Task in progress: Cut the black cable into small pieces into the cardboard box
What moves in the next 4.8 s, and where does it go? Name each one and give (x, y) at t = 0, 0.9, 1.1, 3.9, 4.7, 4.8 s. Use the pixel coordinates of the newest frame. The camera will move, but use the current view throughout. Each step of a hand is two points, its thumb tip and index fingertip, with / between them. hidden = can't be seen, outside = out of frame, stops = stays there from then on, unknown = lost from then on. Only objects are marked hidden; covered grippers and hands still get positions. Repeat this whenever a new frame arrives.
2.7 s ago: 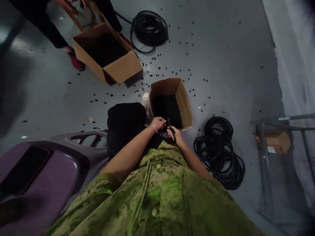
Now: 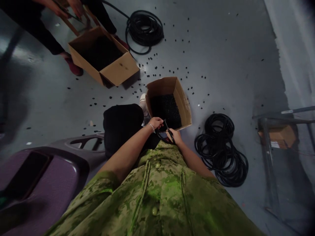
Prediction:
black-handled scissors: (169, 130) (167, 129) (166, 129) (176, 132) (172, 129) (172, 129)
right hand: (167, 133)/(166, 132) (165, 131)/(165, 129) (165, 132)/(165, 129) (175, 130)/(176, 125) (168, 130)/(168, 127) unknown

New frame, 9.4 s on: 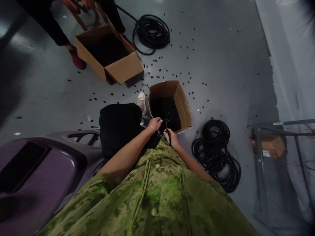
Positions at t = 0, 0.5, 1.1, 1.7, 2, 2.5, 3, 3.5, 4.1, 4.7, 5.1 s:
black-handled scissors: (168, 131) (168, 131) (168, 131) (167, 132) (167, 132) (168, 131) (168, 130) (169, 130) (168, 131) (168, 131) (177, 135)
right hand: (164, 132)/(164, 132) (164, 133)/(164, 131) (165, 133)/(164, 131) (165, 132)/(164, 133) (164, 132)/(163, 132) (164, 132)/(164, 131) (164, 130)/(164, 130) (164, 130)/(164, 130) (165, 131)/(164, 132) (165, 131)/(164, 132) (175, 128)/(174, 127)

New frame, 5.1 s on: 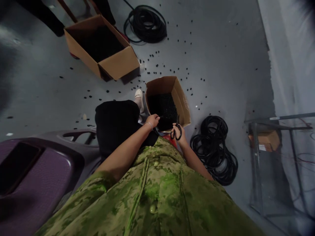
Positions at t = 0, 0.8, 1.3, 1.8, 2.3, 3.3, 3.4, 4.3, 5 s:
black-handled scissors: (176, 132) (169, 128) (167, 128) (167, 128) (168, 127) (166, 128) (166, 128) (169, 128) (169, 127)
left hand: (159, 118)/(160, 120) (160, 118)/(161, 119) (160, 118)/(162, 118) (161, 118)/(163, 118) (161, 118)/(163, 118) (162, 118)/(162, 119) (162, 119)/(161, 119) (164, 121)/(164, 122) (164, 122)/(164, 122)
right hand: (173, 125)/(172, 124) (165, 129)/(165, 126) stops

